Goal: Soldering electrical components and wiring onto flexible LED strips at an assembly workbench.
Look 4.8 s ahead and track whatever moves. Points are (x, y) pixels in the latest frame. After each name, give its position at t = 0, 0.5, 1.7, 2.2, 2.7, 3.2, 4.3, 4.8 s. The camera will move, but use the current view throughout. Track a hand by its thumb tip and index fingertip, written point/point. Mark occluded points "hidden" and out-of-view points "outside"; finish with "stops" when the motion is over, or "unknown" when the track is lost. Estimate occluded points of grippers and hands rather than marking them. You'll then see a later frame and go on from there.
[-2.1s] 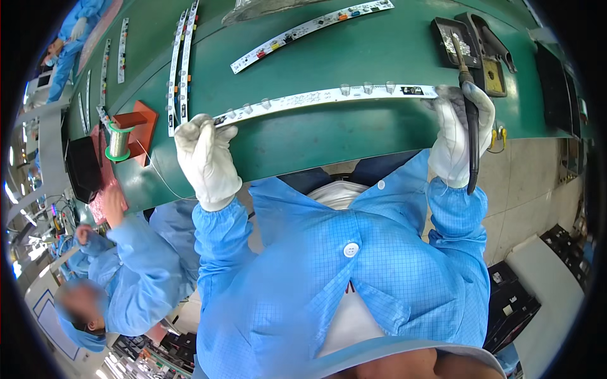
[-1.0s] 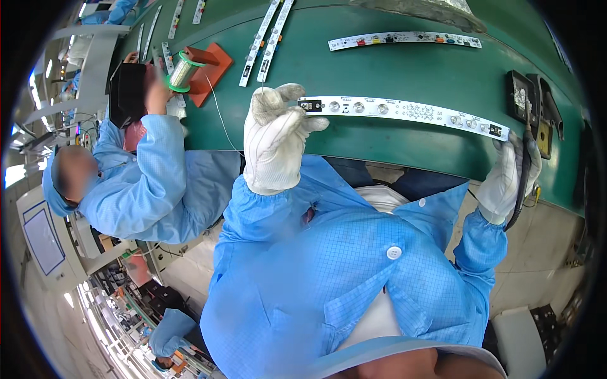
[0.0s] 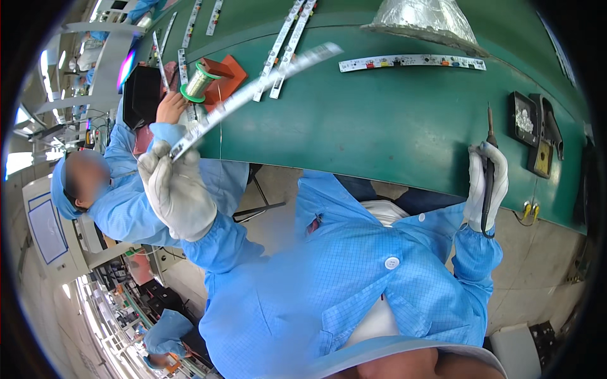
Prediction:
white LED strip: (249, 92) outside hidden hidden hidden hidden (368, 9) (368, 9)
white LED strip: (415, 61) (415, 61) (385, 115) (376, 100) (398, 117) (438, 197) stops
soldering iron: (491, 147) (487, 146) (467, 111) (474, 114) (488, 143) (525, 216) (528, 220) (517, 211)
solder wire: (221, 142) (236, 94) (216, 132) (208, 130) (227, 148) (268, 219) (348, 201) (345, 195)
white LED strip: (278, 45) (278, 45) (272, 30) (320, 98) stops
white LED strip: (293, 43) (293, 43) (289, 19) (341, 97) stops
left hand: (163, 168)/(150, 154) outside (293, 63)/(284, 54) (291, 100)/(274, 95) (321, 107)/(304, 111) (382, 224)/(384, 217) (469, 206)/(471, 201) (461, 203)/(464, 196)
right hand: (474, 156)/(481, 145) (472, 154)/(478, 145) (456, 126)/(457, 109) (457, 109)/(463, 94) (476, 138)/(484, 122) (520, 220)/(531, 215) (535, 222)/(534, 211) (523, 212)/(520, 203)

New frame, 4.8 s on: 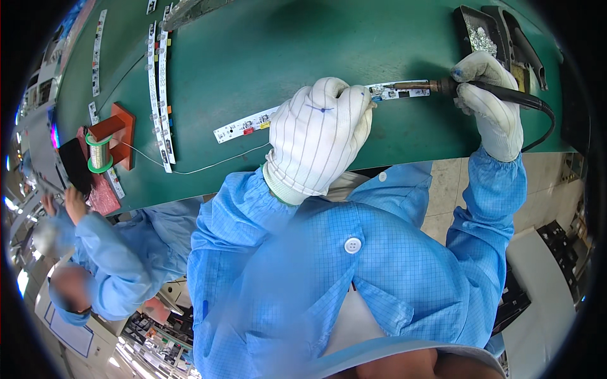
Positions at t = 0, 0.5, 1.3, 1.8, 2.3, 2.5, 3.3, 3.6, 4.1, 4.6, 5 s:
white LED strip: (275, 116) (275, 116) (312, 107) (305, 113) (306, 127) (302, 134) (289, 154) (279, 164) (296, 117) (250, 126) (250, 126)
soldering iron: (455, 87) (452, 85) (510, 99) (460, 85) (486, 100) (493, 109) (517, 149) (514, 148) (436, 98) (446, 111) (430, 102)
solder wire: (194, 171) (194, 170) (157, 215) (153, 216) (149, 209) (148, 206) (140, 201) (134, 204) (150, 211) (182, 190) (185, 188)
left hand: (363, 108)/(357, 98) (363, 107)/(358, 98) (229, 146)/(230, 142) (215, 130)/(211, 135) (190, 153)/(178, 150) (179, 156)/(167, 151) (168, 160)/(153, 156) (160, 175)/(146, 174) (200, 139)/(192, 139) (335, 131)/(328, 126) (338, 128)/(334, 121)
right hand: (464, 84)/(456, 75) (462, 84)/(452, 68) (509, 111)/(517, 101) (438, 88)/(446, 78) (456, 116)/(479, 97) (459, 131)/(489, 110) (467, 185)/(518, 146) (465, 180)/(514, 142) (420, 111)/(425, 97) (465, 118)/(460, 94) (444, 112)/(438, 91)

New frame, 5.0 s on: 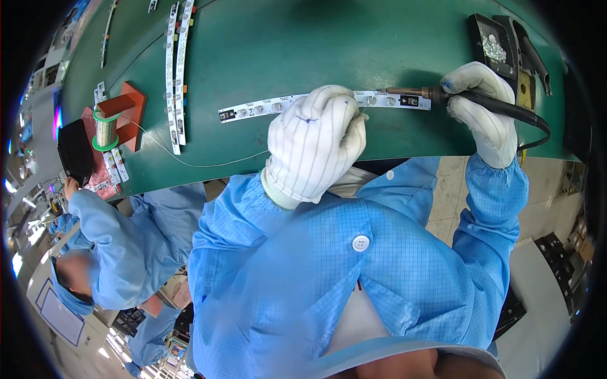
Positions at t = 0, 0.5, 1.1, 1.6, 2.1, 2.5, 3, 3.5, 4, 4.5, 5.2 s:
soldering iron: (444, 95) (441, 95) (436, 94) (435, 94) (439, 96) (529, 122) (510, 97) (379, 92) (372, 89) (369, 85) (379, 93)
solder wire: (197, 166) (191, 170) (190, 167) (191, 166) (190, 163) (158, 189) (164, 195) (176, 189) stops
left hand: (356, 116)/(354, 107) (353, 107)/(344, 100) (348, 105)/(341, 99) (346, 105)/(340, 100) (344, 108)/(339, 100) (215, 129)/(213, 122) (246, 136)/(242, 128) (306, 134)/(298, 127) (307, 129)/(298, 121) (305, 128)/(295, 120) (305, 132)/(297, 128)
right hand: (457, 104)/(451, 85) (454, 106)/(448, 85) (449, 97)/(442, 90) (447, 96)/(442, 87) (449, 105)/(445, 89) (529, 130)/(536, 118) (513, 110)/(514, 95) (395, 101)/(385, 82) (390, 98)/(377, 77) (387, 92)/(373, 75) (395, 110)/(384, 87)

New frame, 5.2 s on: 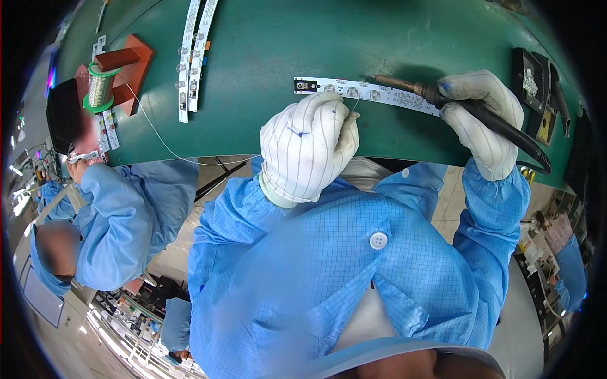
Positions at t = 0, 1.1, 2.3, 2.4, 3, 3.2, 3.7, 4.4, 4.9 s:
white LED strip: (402, 99) (402, 99) (402, 99) (402, 99) (402, 99) (338, 70) (104, 39) outside outside
soldering iron: (440, 97) (538, 127) (444, 71) (473, 79) (479, 97) (442, 70) (430, 66) (433, 75) hidden
solder wire: (187, 160) (170, 154) (171, 151) (167, 152) (139, 147) (139, 146) (119, 145) (131, 149) (139, 152)
left hand: (345, 114)/(340, 109) (331, 113)/(322, 104) (316, 105)/(308, 96) (299, 103)/(292, 95) (257, 87)/(235, 79) (251, 88)/(237, 84) (80, 109)/(81, 106) (195, 46)/(184, 47) (249, 99)/(227, 102)
right hand: (452, 118)/(446, 92) (537, 137)/(542, 131) (456, 85)/(447, 63) (484, 90)/(480, 70) (470, 95)/(481, 81) (425, 82)/(430, 69) (412, 80)/(420, 66) (417, 86)/(423, 76) unknown

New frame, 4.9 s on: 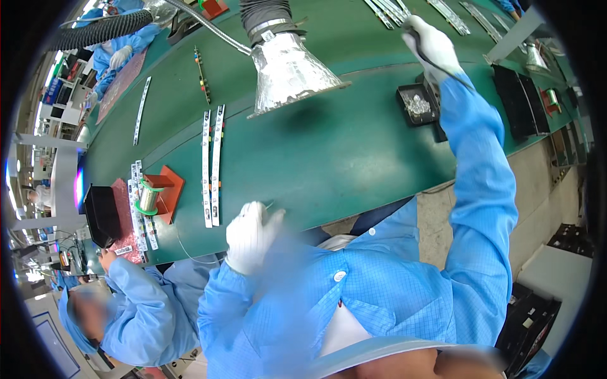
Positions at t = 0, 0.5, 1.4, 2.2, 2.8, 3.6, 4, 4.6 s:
white LED strip: hidden hidden (351, 151) (326, 153) (322, 165) (313, 176) (307, 176) (307, 176)
soldering iron: (414, 34) (385, 18) (359, 184) (448, 129) (437, 125) (439, 128) (435, 124) (435, 125)
solder wire: (190, 256) (170, 260) (226, 294) (194, 242) (198, 253) (184, 246) (188, 252) (190, 252)
left hand: (275, 215)/(259, 219) outside/(156, 376) (308, 271)/(287, 266) (294, 207)/(280, 200) (284, 212)/(269, 210) (264, 209)/(250, 211) (260, 211)/(259, 204) (282, 200)/(271, 195)
right hand: (406, 35)/(406, 27) (383, 13)/(384, 7) (352, 199)/(355, 184) (445, 137)/(451, 131) (436, 135)/(441, 128) stops

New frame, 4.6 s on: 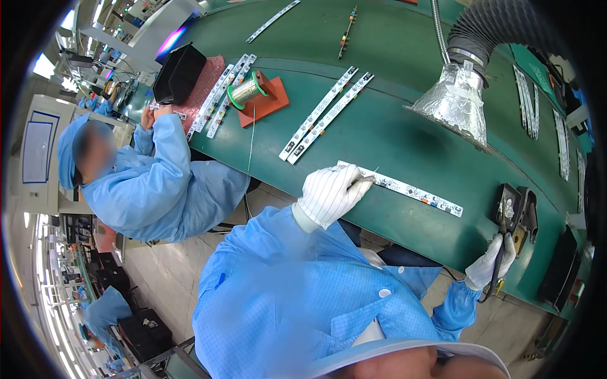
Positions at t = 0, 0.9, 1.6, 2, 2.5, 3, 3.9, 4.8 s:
white LED strip: (403, 189) (403, 188) (379, 173) (379, 173) (379, 173) (379, 173) (402, 185) (397, 185)
soldering iron: (504, 232) (505, 237) (515, 247) (490, 223) (469, 208) (469, 206) (510, 241) (484, 219)
solder wire: (249, 161) (247, 145) (287, 156) (310, 162) (311, 160) (311, 162) (285, 158) (268, 158)
left hand: (365, 187)/(360, 176) (357, 182)/(361, 163) (376, 196)/(380, 186) (415, 201)/(417, 194) (417, 199)/(419, 190) (418, 198)/(419, 189) (353, 169)/(355, 166) (325, 149)/(321, 144)
right hand: (498, 239)/(505, 234) (502, 241)/(509, 236) (509, 248)/(517, 246) (493, 228)/(496, 219) (475, 209)/(474, 204) (475, 203)/(474, 199) (506, 247)/(513, 244) (465, 224)/(481, 214)

